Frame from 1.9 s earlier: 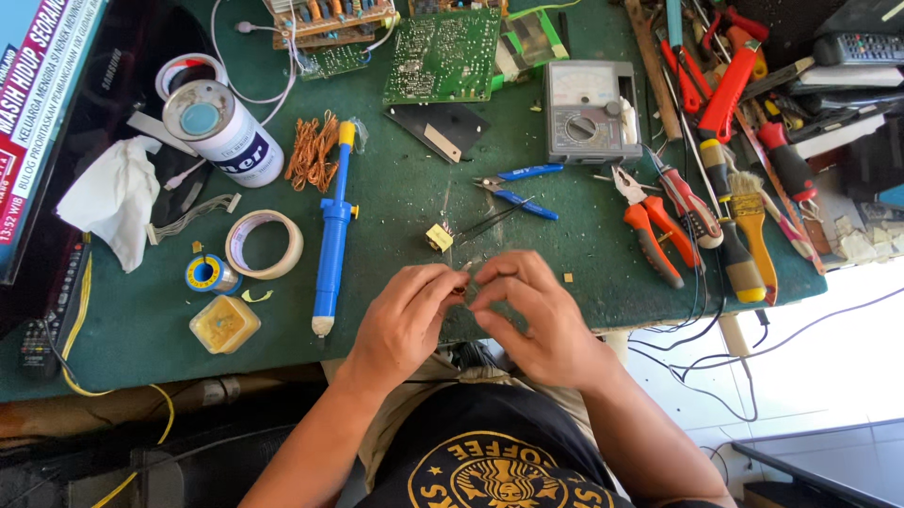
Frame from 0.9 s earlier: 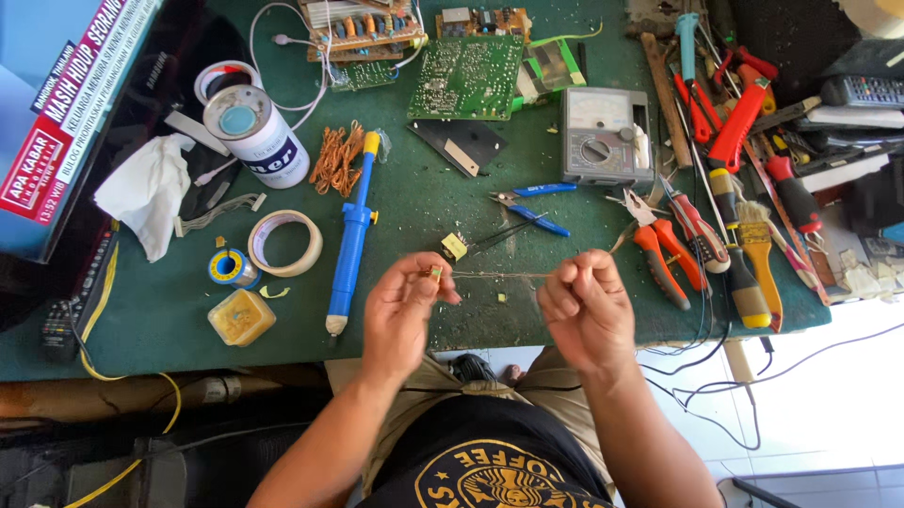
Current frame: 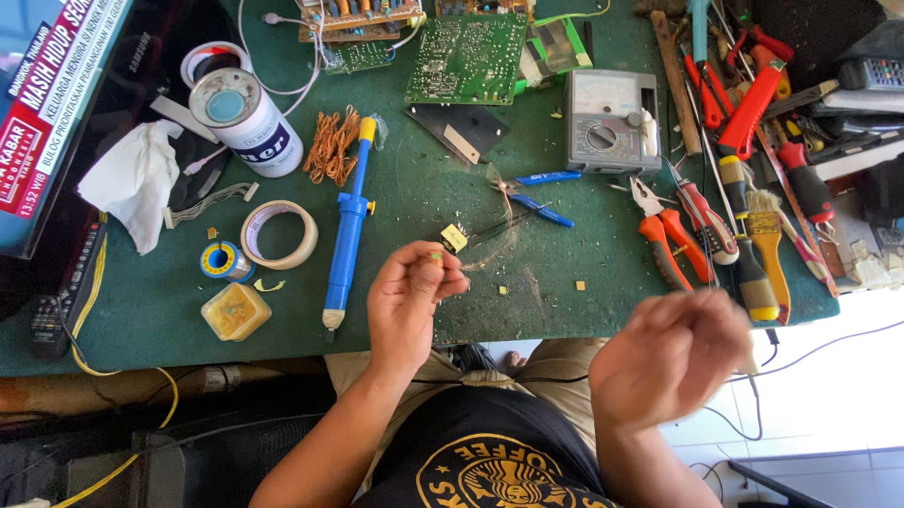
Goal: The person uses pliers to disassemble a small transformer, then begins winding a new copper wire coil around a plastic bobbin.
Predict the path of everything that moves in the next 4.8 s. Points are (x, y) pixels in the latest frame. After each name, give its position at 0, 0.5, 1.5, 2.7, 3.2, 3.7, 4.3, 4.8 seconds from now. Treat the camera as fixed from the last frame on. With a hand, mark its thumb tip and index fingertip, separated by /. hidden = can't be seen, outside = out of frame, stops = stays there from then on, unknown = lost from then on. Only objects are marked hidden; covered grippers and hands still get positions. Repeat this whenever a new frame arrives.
small transformer bobbin with copper winding: (435, 257) (466, 299) (473, 303) (475, 298) (486, 316) (468, 288) (411, 247) (416, 270)
thin copper wire strand: (508, 233) (578, 230) (552, 240) (483, 241) (494, 241) (507, 304) (518, 262) (533, 272)
left hand: (436, 270)/(440, 253) (460, 306)/(464, 286) (471, 312)/(475, 293) (481, 301)/(482, 283) (479, 312)/(488, 299) (466, 296)/(475, 280) (410, 258)/(414, 238) (414, 280)/(418, 262)
right hand: (664, 329)/(680, 320) (487, 308)/(485, 302) (490, 308)/(488, 306) (498, 316)/(497, 312) (501, 331)/(505, 319) (556, 320)/(544, 321) (602, 257)/(596, 243) (637, 246)/(624, 232)

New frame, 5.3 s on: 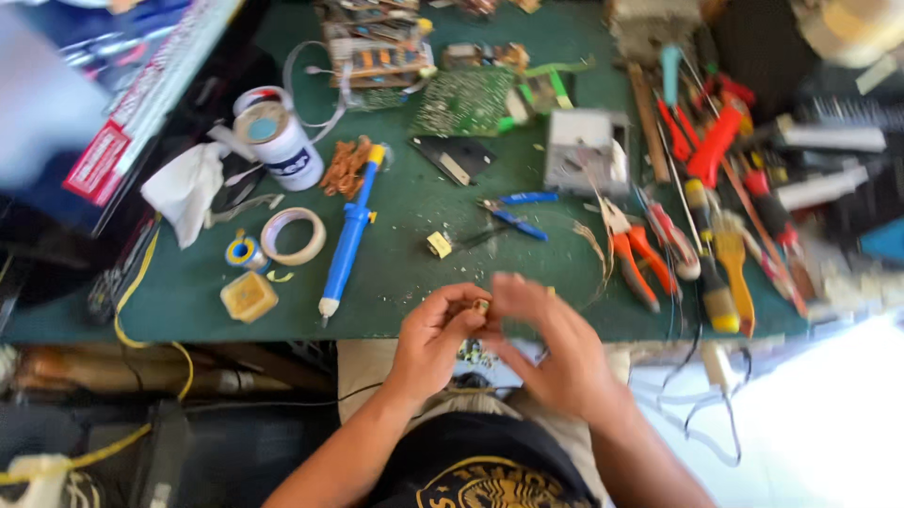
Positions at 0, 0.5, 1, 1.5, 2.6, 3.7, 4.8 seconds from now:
small transformer bobbin with copper winding: (482, 306) (443, 310) (438, 299) (449, 296) (443, 289) (421, 271) (336, 246)
thin copper wire strand: (600, 254) (541, 251) (490, 248) (505, 243) hidden (456, 284) (463, 250)
left hand: (474, 312)/(480, 295) (443, 320)/(451, 305) (438, 307)/(440, 293) (452, 304)/(451, 288) (447, 296)/(446, 277) (419, 276)/(423, 261) (329, 259)/(339, 243)
right hand: (488, 352)/(493, 311) (457, 310)/(445, 303) (442, 298)/(440, 297) (458, 294)/(455, 285) (453, 299)/(456, 262) (490, 305)/(478, 314) (591, 244)/(586, 228)

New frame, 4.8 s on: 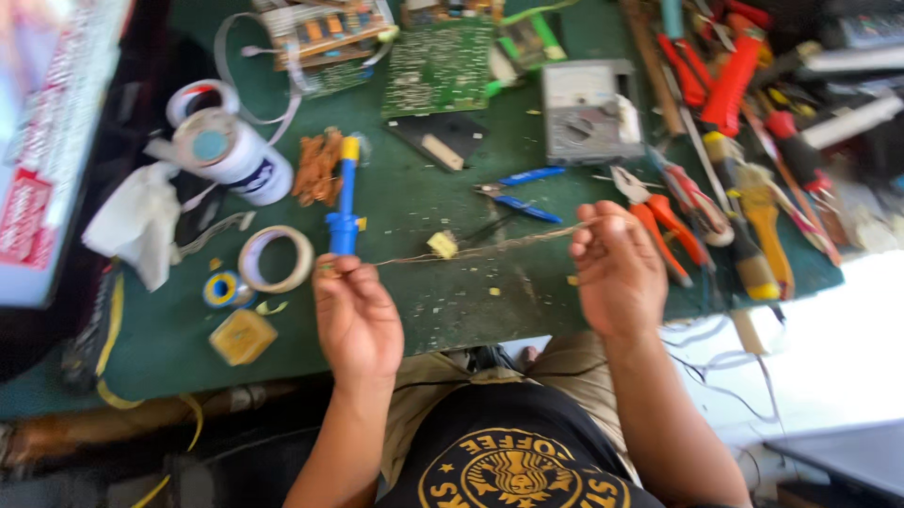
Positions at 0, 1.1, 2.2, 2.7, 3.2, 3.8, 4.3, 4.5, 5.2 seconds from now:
small transformer bobbin with copper winding: (329, 267) (479, 318) (477, 307) (490, 313) (490, 310) (482, 312) (479, 312) (472, 309) (425, 327)
thin copper wire strand: (473, 250) (432, 240) (432, 259) (419, 259) (420, 259) (424, 264) (425, 269) (411, 260) (417, 276)
left hand: (324, 283)/(332, 262) (486, 325)/(482, 301) (482, 311)/(476, 294) (489, 313)/(487, 300) (487, 308)/(486, 299) (483, 314)/(478, 299) (480, 315)/(476, 300) (476, 312)/(470, 300) (436, 342)/(421, 315)
right hand: (613, 223)/(605, 205) (492, 310)/(495, 308) (506, 312)/(495, 299) (506, 319)/(496, 307) (504, 309)/(497, 304) (494, 311)/(484, 307) (491, 314)/(488, 306) (496, 311)/(499, 293) (532, 226)/(522, 214)

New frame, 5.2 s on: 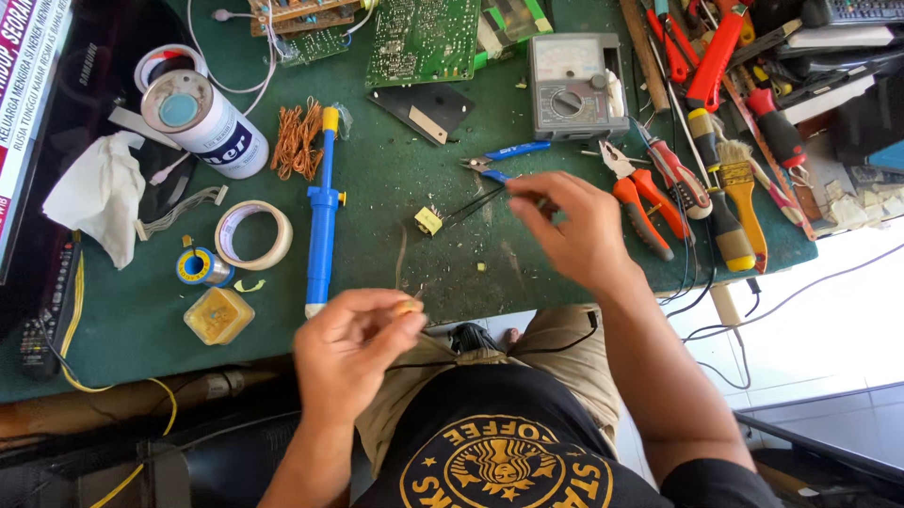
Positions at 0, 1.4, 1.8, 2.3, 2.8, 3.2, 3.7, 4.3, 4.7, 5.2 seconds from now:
small transformer bobbin with copper winding: (410, 306) (454, 287) (445, 278) (449, 282) (448, 281) (441, 289) (459, 302) (433, 280) (437, 287) (401, 163)
thin copper wire strand: (401, 254) (358, 249) (360, 246) (377, 231) (373, 229) (370, 239) (373, 253) (392, 233) (405, 237) hidden
black tweezers: (475, 205) (477, 277) (497, 262) (501, 278) (491, 277) (499, 284) (519, 298) (512, 265) (521, 210) (521, 210)
left hand: (422, 321)/(405, 294) (457, 297)/(450, 280) (452, 290)/(440, 270) (455, 289)/(444, 268) (455, 287)/(448, 264) (450, 296)/(444, 273) (463, 309)/(457, 284) (444, 291)/(434, 267) (443, 298)/(436, 277) (406, 176)/(404, 161)
right hand: (517, 202)/(507, 189) (475, 279)/(469, 270) (486, 270)/(486, 253) (497, 285)/(484, 277) (492, 279)/(487, 270) (495, 287)/(477, 284) (497, 293)/(492, 292) (482, 269)/(485, 246) (489, 275)/(488, 238) (409, 187)/(411, 180)

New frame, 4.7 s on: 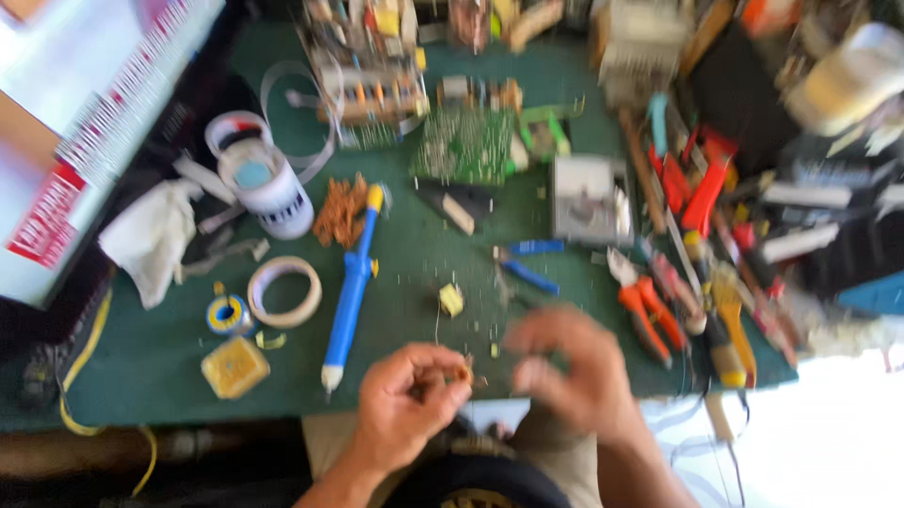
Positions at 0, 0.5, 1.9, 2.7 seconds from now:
small transformer bobbin with copper winding: (459, 375) (450, 263) (460, 254) (460, 251)
left hand: (464, 387)/(460, 366) (447, 272)/(445, 258) (483, 276)/(471, 240) (469, 270)/(460, 246)
right hand: (514, 372)/(513, 337) (462, 288)/(464, 282) (471, 260)/(465, 245) (478, 258)/(472, 254)

